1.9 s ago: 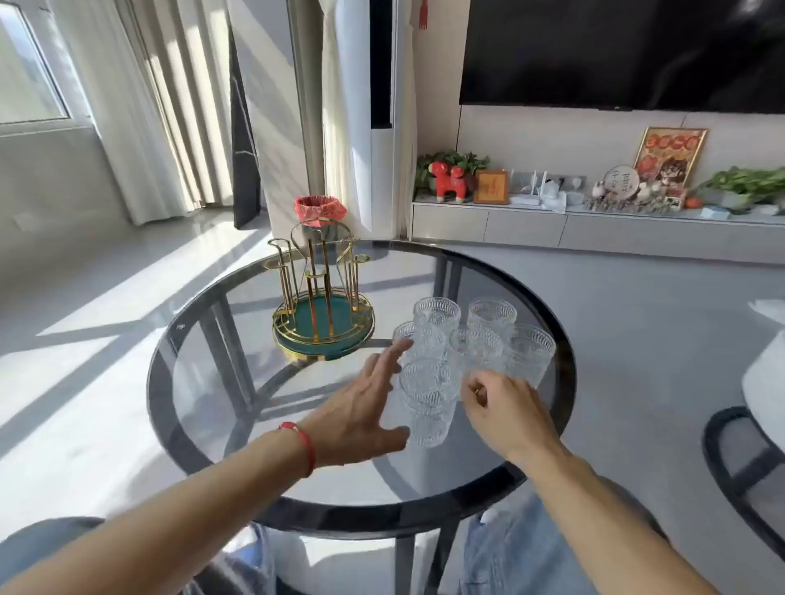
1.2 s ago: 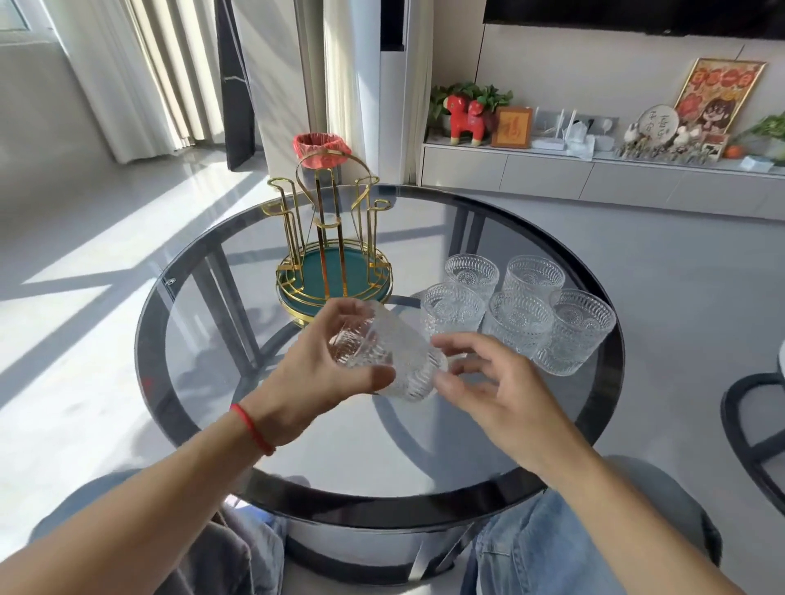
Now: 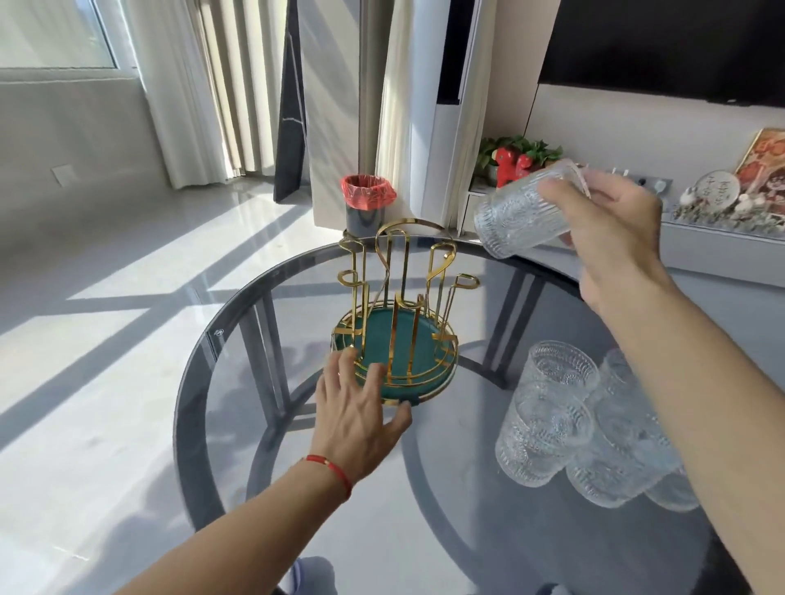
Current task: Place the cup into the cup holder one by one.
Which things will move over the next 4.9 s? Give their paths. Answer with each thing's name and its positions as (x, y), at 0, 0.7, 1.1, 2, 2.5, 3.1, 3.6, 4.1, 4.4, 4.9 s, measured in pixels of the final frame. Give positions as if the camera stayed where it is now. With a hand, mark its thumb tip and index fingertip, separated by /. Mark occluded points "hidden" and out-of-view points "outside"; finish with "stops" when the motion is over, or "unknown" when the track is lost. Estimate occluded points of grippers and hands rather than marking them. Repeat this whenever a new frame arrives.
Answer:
clear ribbed glass cup: (530, 210) (396, 248) (397, 260) stops
clear ribbed glass cup: (542, 436) (542, 436) (542, 436) (542, 436) (527, 436) (474, 377) (557, 304) (489, 226) (459, 243) (441, 268)
left hand: (407, 399)/(380, 369) (400, 379)/(372, 368) (402, 379)/(373, 369) (558, 480)/(531, 394) (550, 460)/(513, 363) (460, 345)/(481, 355) (397, 384)/(381, 378) (409, 387)/(391, 369) (415, 384)/(393, 368) (415, 381)/(395, 363)
right hand: (540, 184)/(559, 173) (386, 241)/(390, 217) (393, 243)/(385, 231) (571, 376)/(554, 362) (599, 373)/(580, 357) (508, 378)/(505, 341) (585, 284)/(599, 255) (494, 198)/(518, 180) (464, 222)/(486, 191) (453, 275)/(447, 227)

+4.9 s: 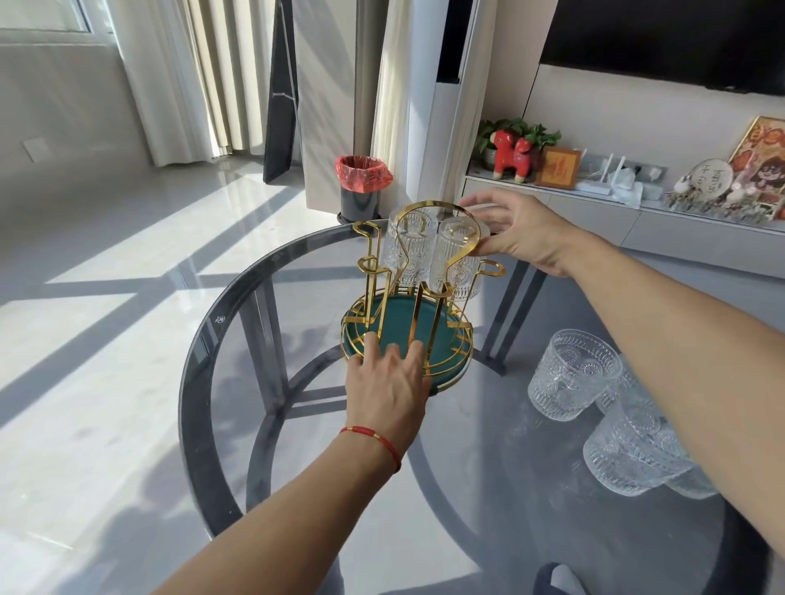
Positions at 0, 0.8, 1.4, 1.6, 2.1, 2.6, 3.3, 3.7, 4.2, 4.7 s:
clear ribbed glass cup: (634, 450) (634, 450) (645, 445) (653, 438) (507, 370) (524, 317) (365, 194) (359, 241) (357, 253) (361, 246)
left hand: (430, 371)/(408, 353) (466, 409)/(459, 387) (528, 456)/(535, 437) (550, 481)/(561, 426) (542, 402)/(477, 339) (425, 406)/(424, 356) (427, 414)/(417, 349) (407, 373)/(402, 343) (404, 372)/(400, 348) (434, 399)/(426, 373)
right hand: (470, 262)/(462, 211) (551, 328)/(537, 302) (622, 454)/(666, 399) (612, 472)/(638, 398) (561, 364)/(531, 342) (544, 326)/(557, 268) (342, 182)/(367, 129) (337, 244)/(347, 187) (357, 239)/(348, 199) (522, 345)/(507, 311)

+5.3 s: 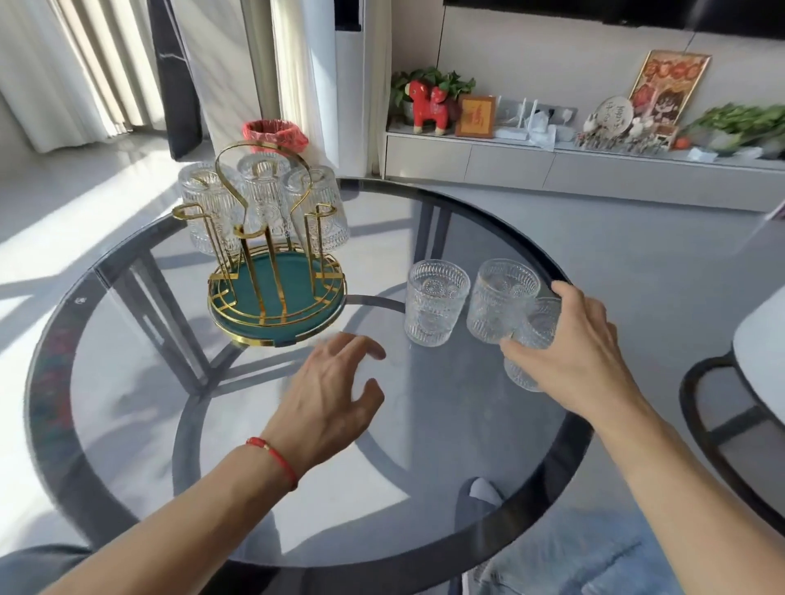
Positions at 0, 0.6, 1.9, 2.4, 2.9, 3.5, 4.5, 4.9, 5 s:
clear ribbed glass cup: (537, 343) (450, 361) (194, 184) (200, 249) stops
clear ribbed glass cup: (435, 302) (435, 302) (435, 302) (435, 302) (435, 302) (427, 305) (343, 299) (362, 199) (350, 188)
left hand: (375, 379)/(384, 352) (460, 418)/(425, 315) (307, 349)/(293, 328) (303, 351)/(293, 326) (302, 357)/(303, 328) (336, 337)/(345, 299) (340, 314)/(316, 283) (316, 361)/(319, 317) (316, 360)/(320, 319)
right hand: (507, 346)/(554, 287) (436, 376)/(457, 280) (153, 163)/(188, 105) (166, 237)/(191, 198) (237, 239)/(244, 209) (414, 316)/(432, 269) (374, 288)/(359, 292) (380, 194)/(426, 160) (364, 178)/(412, 153)

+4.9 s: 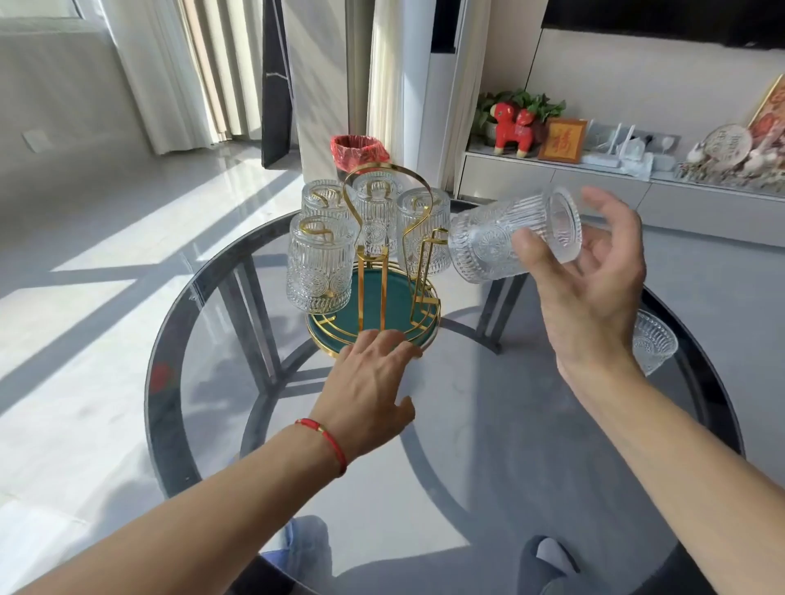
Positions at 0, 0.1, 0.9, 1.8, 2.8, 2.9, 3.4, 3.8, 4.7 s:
clear ribbed glass cup: (515, 234) (498, 221) (432, 268) (423, 278) stops
clear ribbed glass cup: (650, 342) (650, 342) (650, 342) (624, 354) (438, 343) (430, 336) (393, 245) (375, 261) (377, 285)
left hand: (412, 390)/(418, 344) (412, 389)/(418, 346) (409, 382)/(416, 354) (446, 374)/(467, 358) (414, 328)/(417, 308) (401, 320)/(410, 300) (374, 368)/(374, 330) (379, 398)/(379, 350) (413, 391)/(410, 337)
right hand: (524, 229)/(574, 195) (505, 210)/(554, 185) (416, 264)/(449, 214) (596, 349)/(680, 300) (468, 337)/(464, 297) (457, 326)/(464, 285) (376, 222)/(418, 177) (340, 242)/(374, 196) (487, 250)/(481, 227)

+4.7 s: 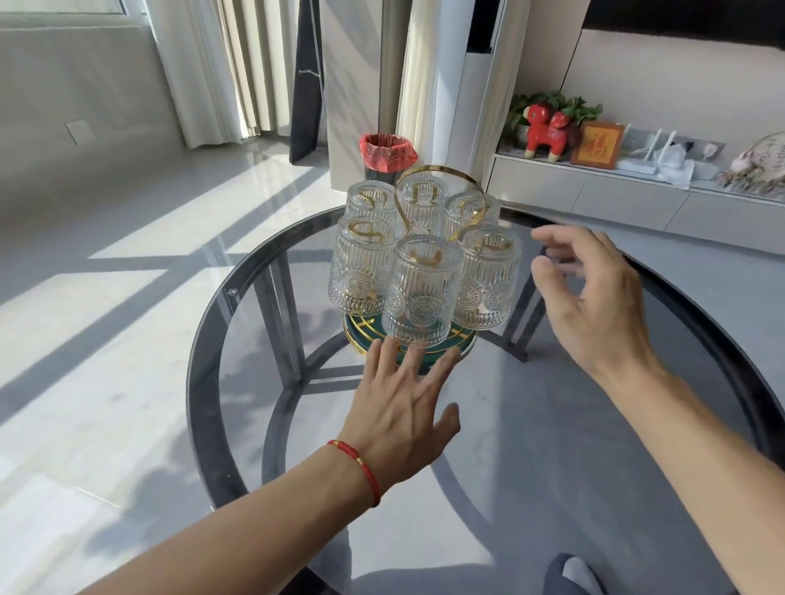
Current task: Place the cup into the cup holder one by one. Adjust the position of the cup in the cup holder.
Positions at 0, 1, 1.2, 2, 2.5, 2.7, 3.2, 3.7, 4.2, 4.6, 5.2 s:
left hand: (454, 401)/(450, 345) (449, 417)/(451, 365) (448, 416)/(448, 366) (449, 416)/(442, 372) (448, 416)/(440, 375) (449, 415)/(440, 375) (448, 416)/(436, 381) stops
right hand: (541, 259)/(534, 235) (490, 274)/(502, 246) (492, 274)/(505, 247) (512, 268)/(502, 245) (533, 230)/(505, 218) (510, 197)/(474, 204) (513, 173)/(476, 202) (502, 171)/(469, 201) (500, 170)/(470, 200) (498, 165)/(470, 198) (430, 108)/(407, 189)

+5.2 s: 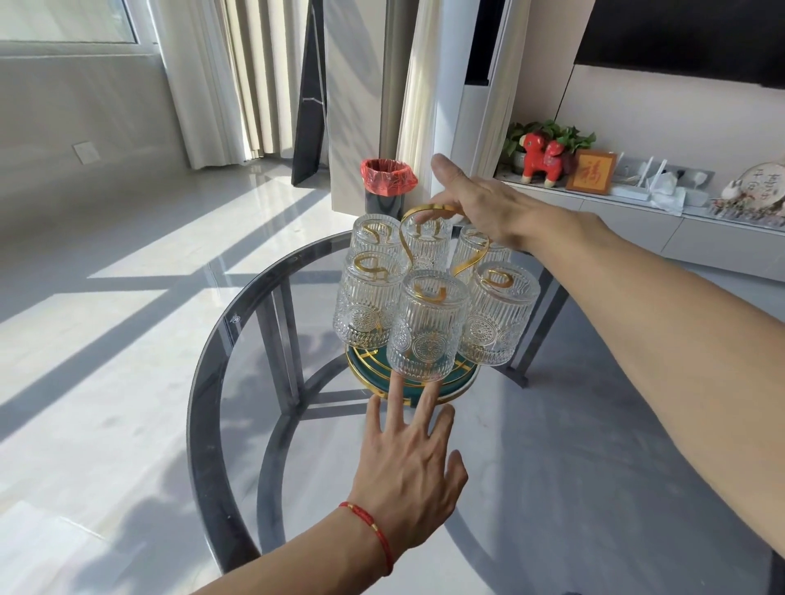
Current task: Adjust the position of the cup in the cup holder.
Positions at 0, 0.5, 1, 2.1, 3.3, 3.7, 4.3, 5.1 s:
right hand: (437, 150)/(413, 223) (420, 149)/(414, 210) (420, 154)/(415, 198) (391, 181)/(380, 231) (372, 187)/(368, 227) (384, 191)/(381, 199) (355, 323)/(344, 250) (350, 326)/(335, 256)

